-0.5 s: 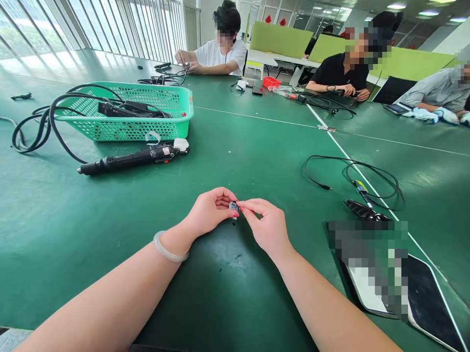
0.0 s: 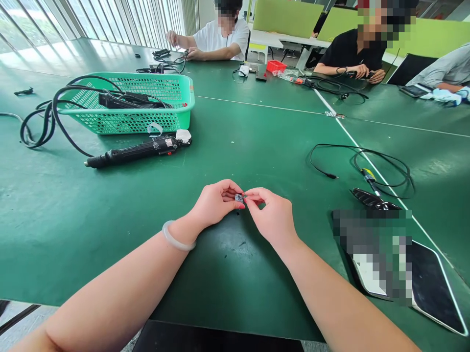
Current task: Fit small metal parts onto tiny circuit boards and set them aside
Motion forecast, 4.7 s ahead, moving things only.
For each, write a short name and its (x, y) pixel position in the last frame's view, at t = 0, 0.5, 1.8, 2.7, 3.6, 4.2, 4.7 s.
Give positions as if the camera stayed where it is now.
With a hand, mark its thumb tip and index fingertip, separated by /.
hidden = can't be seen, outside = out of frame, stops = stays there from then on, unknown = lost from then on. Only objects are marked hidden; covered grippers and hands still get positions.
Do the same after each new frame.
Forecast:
tiny blue circuit board: (239, 198) (229, 183) (230, 184) (237, 193) (238, 193) (232, 189) (231, 188)
small silver metal clip: (238, 207) (238, 207) (238, 207) hidden (250, 199) (255, 194) (248, 198)
left hand: (244, 207)/(241, 196) (236, 185)/(229, 181) (238, 187)/(228, 182) (244, 203)/(234, 191) (245, 200)/(236, 190) (241, 194)/(232, 186) (241, 193)/(231, 185)
right hand: (250, 198)/(242, 195) (246, 202)/(239, 200) (239, 217)/(237, 216) (243, 195)/(243, 198) (251, 196)/(251, 190) (258, 193)/(251, 197) (258, 198)/(249, 195)

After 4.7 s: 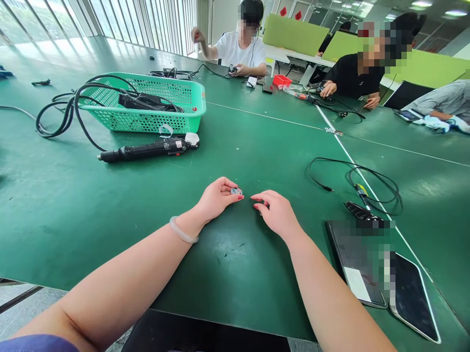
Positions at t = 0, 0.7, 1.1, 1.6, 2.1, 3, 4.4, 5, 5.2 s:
tiny blue circuit board: (236, 192) (237, 193) (234, 190) (236, 191) (237, 191) (243, 199) stops
small silver metal clip: (251, 203) (242, 208) (238, 205) hidden hidden (255, 198) hidden hidden hidden
left hand: (245, 196)/(236, 189) (246, 200)/(236, 190) (243, 196)/(235, 188) (243, 197)/(235, 189) (243, 198)/(235, 189) (249, 207)/(241, 196) (250, 205)/(245, 195) stops
right hand: (260, 203)/(252, 199) (255, 204)/(252, 210) (243, 208)/(243, 209) (247, 210)/(239, 215) (247, 212)/(241, 214) (260, 198)/(257, 202) (251, 198)/(243, 199) stops

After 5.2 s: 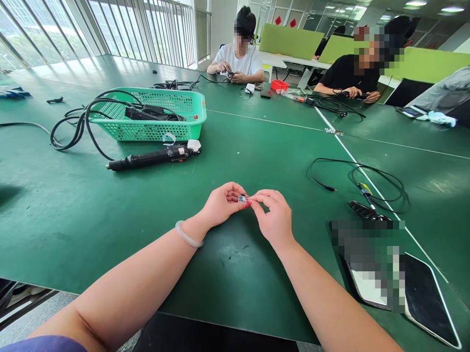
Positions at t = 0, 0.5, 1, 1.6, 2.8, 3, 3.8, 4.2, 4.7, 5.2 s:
tiny blue circuit board: (242, 198) (243, 201) (238, 189) (236, 189) (172, 192) (177, 190) (181, 188) (192, 189) (232, 186) (239, 191)
left hand: (251, 205)/(244, 196) (250, 208)/(246, 198) (244, 195)/(237, 187) (242, 195)/(236, 186) (173, 196)/(173, 192) (180, 193)/(181, 190) (181, 190)/(179, 187) (198, 190)/(199, 188) (238, 185)/(236, 185) (239, 188)/(239, 186)
right hand: (253, 199)/(248, 201) (251, 201)/(247, 202) (255, 197)/(250, 197) (254, 197)/(249, 200) (259, 198)/(253, 200) (258, 198)/(252, 199) (257, 198)/(252, 201) (257, 199)/(251, 201) (256, 200)/(249, 195) (263, 205)/(252, 199)

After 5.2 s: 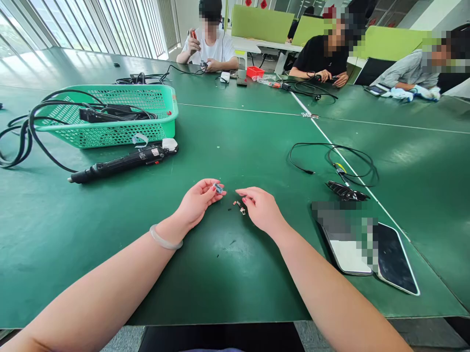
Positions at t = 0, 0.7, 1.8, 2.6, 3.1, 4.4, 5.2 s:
tiny blue circuit board: (219, 189) (226, 196) (227, 196) (227, 201) (211, 189) (225, 199) (224, 196)
left hand: (218, 185)/(219, 184) (231, 204)/(233, 189) (232, 203)/(235, 188) (232, 207)/(235, 194) (214, 186)/(217, 181) (228, 204)/(226, 196) (226, 199)/(224, 194)
right hand: (246, 199)/(234, 195) (235, 198)/(227, 199) (234, 196)/(232, 196) (231, 199)/(232, 205) (234, 204)/(229, 203) (232, 196)/(226, 192) (234, 195)/(225, 182)

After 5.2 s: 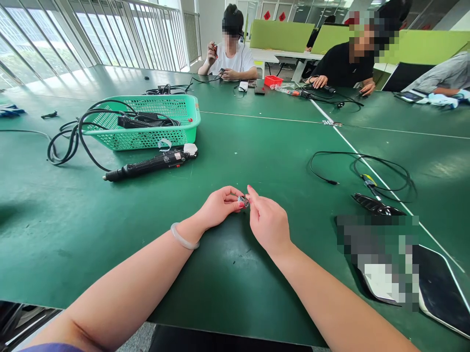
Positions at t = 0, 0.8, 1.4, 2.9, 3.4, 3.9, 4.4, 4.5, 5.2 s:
tiny blue circuit board: (243, 200) (235, 190) (242, 200) (240, 197) (244, 207) (242, 201) (237, 192) (236, 191) (242, 199)
left hand: (245, 204)/(243, 199) (236, 190)/(235, 186) (245, 201)/(243, 197) (240, 196)/(239, 194) (249, 209)/(246, 204) (247, 207)/(244, 200) (238, 193)/(238, 187) (237, 193)/(238, 185) (247, 204)/(240, 197)
right hand: (254, 201)/(245, 187) (251, 199)/(248, 200) (250, 200)/(241, 202) (261, 215)/(259, 220) (253, 201)/(250, 206) (246, 201)/(245, 206) (246, 210)/(244, 207) (245, 212)/(242, 213) (251, 200)/(247, 200)

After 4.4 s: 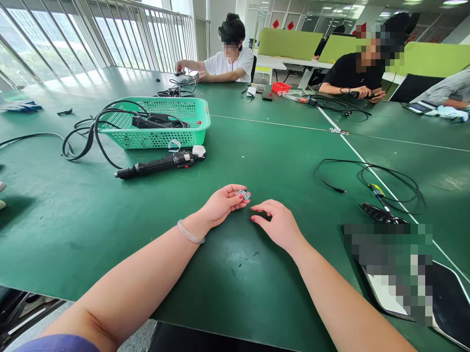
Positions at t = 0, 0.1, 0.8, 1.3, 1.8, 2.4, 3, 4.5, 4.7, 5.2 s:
tiny blue circuit board: (245, 195) (244, 194) (250, 202) (249, 204) (250, 204) (250, 204) (250, 207) (246, 200) stops
small silver metal clip: (264, 224) (264, 224) (264, 224) (264, 224) (264, 224) (264, 224) (264, 224) hidden hidden (254, 211)
left hand: (246, 196)/(246, 190) (245, 195)/(246, 188) (255, 208)/(248, 200) (254, 211)/(247, 201) (254, 210)/(246, 202) (254, 211)/(246, 202) (255, 214)/(252, 205) (252, 206)/(249, 196) stops
right hand: (253, 213)/(250, 210) (252, 215)/(248, 216) (259, 204)/(255, 203) (257, 205)/(253, 206) (256, 202)/(257, 207) (257, 206)/(256, 209) (252, 208)/(258, 205) (259, 206)/(253, 201) (259, 208)/(248, 211) (258, 210)/(255, 213)

